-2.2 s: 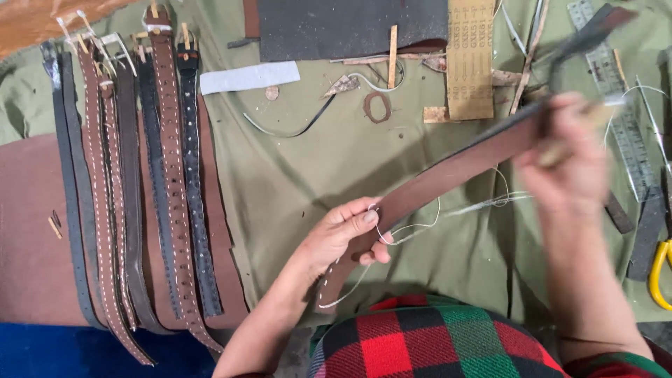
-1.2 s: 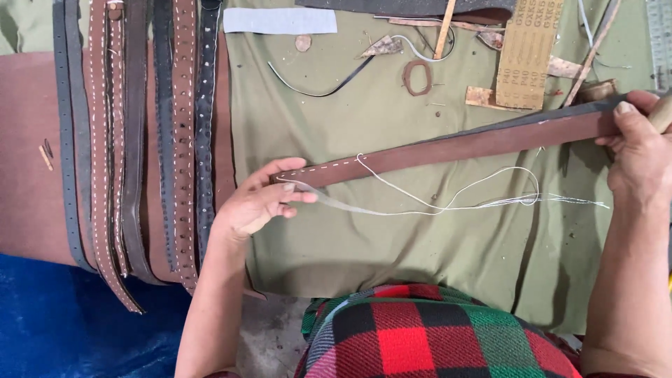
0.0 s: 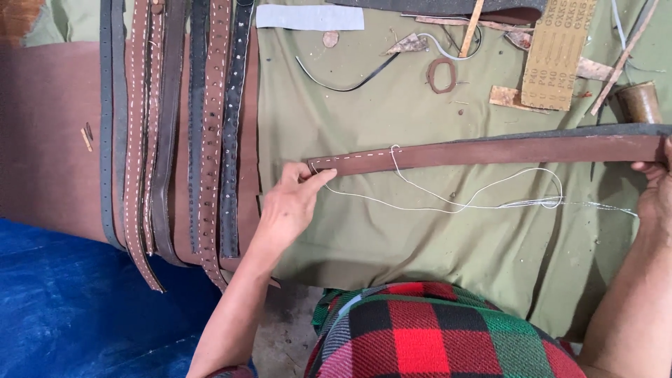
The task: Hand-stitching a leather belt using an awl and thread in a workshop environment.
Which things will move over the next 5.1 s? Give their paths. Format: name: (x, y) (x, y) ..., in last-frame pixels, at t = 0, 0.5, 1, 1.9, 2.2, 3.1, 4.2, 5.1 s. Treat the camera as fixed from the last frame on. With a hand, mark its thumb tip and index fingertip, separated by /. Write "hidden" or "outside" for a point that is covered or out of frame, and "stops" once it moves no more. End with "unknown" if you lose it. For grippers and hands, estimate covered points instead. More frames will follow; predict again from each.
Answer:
brown leather strap being stitched: (499, 150) (500, 150) (501, 152) (493, 155) (491, 155) (507, 154) (522, 146) (514, 150)
awl with light wooden handle: hidden hidden hidden outside outside outside outside (650, 172)
white stitching thread: (441, 209) (281, 165) (283, 163) (390, 122) (285, 76) (309, 96) stops
left hand: (312, 190)/(329, 174) (159, 138)/(159, 133) (170, 159)/(164, 150) (352, 105)/(356, 117) outside (414, 166)/(410, 135) (466, 158)/(461, 131) (459, 161)/(454, 133)
right hand: (668, 138)/(657, 138) (671, 135)/(671, 128) outside (663, 140)/outside (661, 137)/outside outside outside (641, 189)/(653, 190)

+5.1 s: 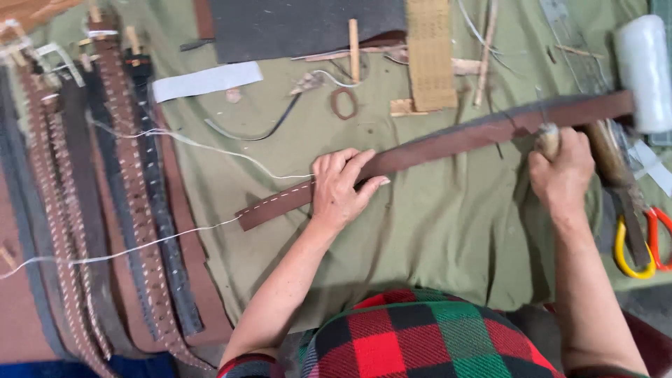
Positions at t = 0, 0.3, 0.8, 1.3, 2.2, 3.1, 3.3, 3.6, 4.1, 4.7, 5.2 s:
awl with light wooden handle: (548, 139) (561, 143) (550, 140) (574, 156) (503, 136) (484, 140) (470, 142) (475, 141) (470, 156) (412, 164) (381, 138)
left hand: (385, 177)/(373, 154) (308, 213)/(301, 213) (215, 239)/(209, 243) (173, 248)/(172, 256) (390, 189)/(376, 162) (406, 167)/(391, 141) (406, 167)/(393, 147) (410, 195)/(402, 173) (399, 210)/(385, 184) (391, 215)/(372, 187) (392, 216)/(373, 187)
right hand: (546, 154)/(555, 153) (547, 152)/(551, 146) (540, 150)/(555, 148) (562, 158)/(575, 153) (503, 153)/(507, 129) (487, 149)/(478, 120) (474, 149)/(462, 128) (473, 150)/(464, 125) (464, 168)/(473, 138) (406, 178)/(408, 152) (367, 144)/(363, 139)

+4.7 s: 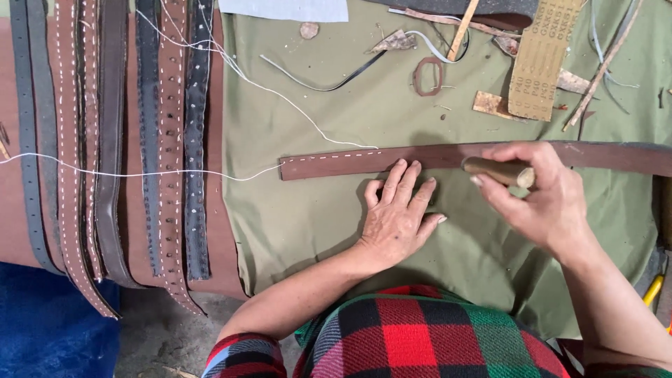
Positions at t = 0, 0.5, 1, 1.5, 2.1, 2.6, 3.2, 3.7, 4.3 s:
brown leather strap being stitched: (494, 153) (517, 154) (511, 154) (510, 154) (503, 153) (515, 155) (505, 154) stops
awl with light wooden handle: (494, 170) (471, 132) (461, 131) (459, 131) (440, 143) (416, 152) (409, 143) (408, 129) (398, 138)
left hand: (441, 216)/(431, 181) (442, 216)/(433, 181) (441, 216)/(433, 181) (441, 216)/(433, 182) (439, 214)/(431, 189) (418, 184)/(396, 137) (425, 155)/(424, 131) (418, 146)/(415, 119) (416, 155)/(410, 125)
right hand: (480, 183)/(494, 156) (453, 135)/(446, 127) (437, 130)/(430, 132) (431, 131)/(423, 133) (403, 154)/(413, 133) (391, 162)/(393, 138) (638, 179)/(649, 168) (655, 227)/(667, 230) outside/(671, 216)

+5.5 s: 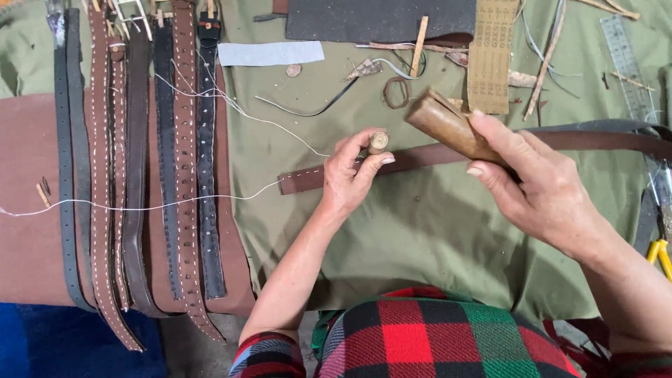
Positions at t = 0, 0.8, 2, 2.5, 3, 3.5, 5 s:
brown leather strap being stitched: (452, 152) (452, 152) (483, 145) (482, 145) (477, 147) (447, 159) (447, 155)
awl with light wooden handle: (377, 143) (377, 147) (395, 150) (400, 156) (401, 166) (426, 148) (431, 143)
large chisel with thick wooden handle: (467, 136) (566, 192) (564, 201) stops
left hand: (387, 156)/(381, 140) (387, 158)/(381, 138) (362, 165)/(365, 157) stops
right hand: (478, 171)/(485, 121) (561, 213)/(571, 184) (387, 164)/(407, 138) (404, 165)/(400, 150) (412, 184)/(410, 170) (448, 160)/(460, 137) (456, 135)/(463, 124)

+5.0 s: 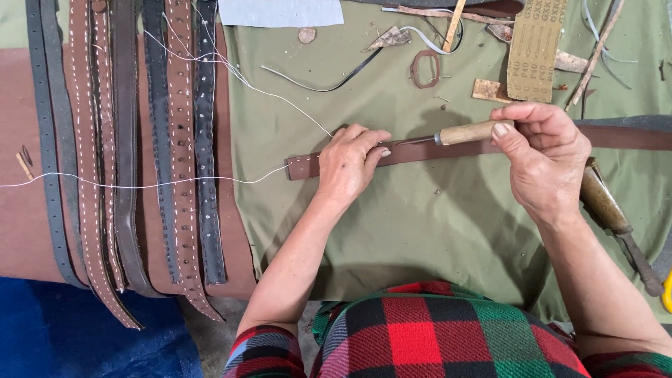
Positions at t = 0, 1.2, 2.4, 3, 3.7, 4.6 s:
brown leather strap being stitched: (478, 147) (544, 136) (496, 151) (496, 151) (496, 151) (537, 138)
awl with light wooden handle: (464, 133) (420, 134) hidden (405, 133) (412, 133) (448, 144)
large chisel with thick wooden handle: (608, 210) (608, 210) (439, 140) (503, 118) (603, 199) (603, 199)
left hand: (382, 149)/(386, 138) (425, 147)/(417, 130) (410, 151)/(407, 150) (410, 143)/(407, 136) (420, 150)/(415, 127) (401, 154)/(400, 139)
right hand: (495, 126)/(506, 114) (448, 158)/(455, 119) (451, 171)/(461, 119) (499, 163)/(512, 100) (490, 186)/(503, 123) (435, 156)/(446, 129)

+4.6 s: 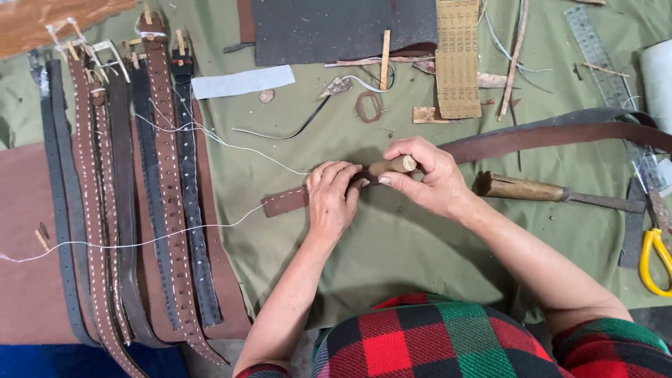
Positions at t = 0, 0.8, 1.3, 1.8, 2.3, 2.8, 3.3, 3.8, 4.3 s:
brown leather strap being stitched: (467, 149) (466, 150) (459, 154) (450, 157) (449, 153) (452, 143) stops
awl with light wooden handle: (392, 166) (403, 195) (408, 188) (407, 191) (423, 206) (441, 166) (429, 173) stops
left hand: (365, 180)/(360, 168) (359, 185)/(352, 171) (357, 180)/(353, 169) (352, 190)/(347, 179) (352, 185)/(346, 178) (302, 171)/(295, 166) (234, 231)/(223, 236) (231, 230)/(221, 232) (331, 163)/(325, 165)
right hand: (383, 177)/(387, 154) (408, 210)/(410, 190) (408, 199)/(409, 179) (406, 201)/(403, 183) (433, 206)/(423, 222) (443, 178)/(439, 177) (428, 183)/(427, 179) stops

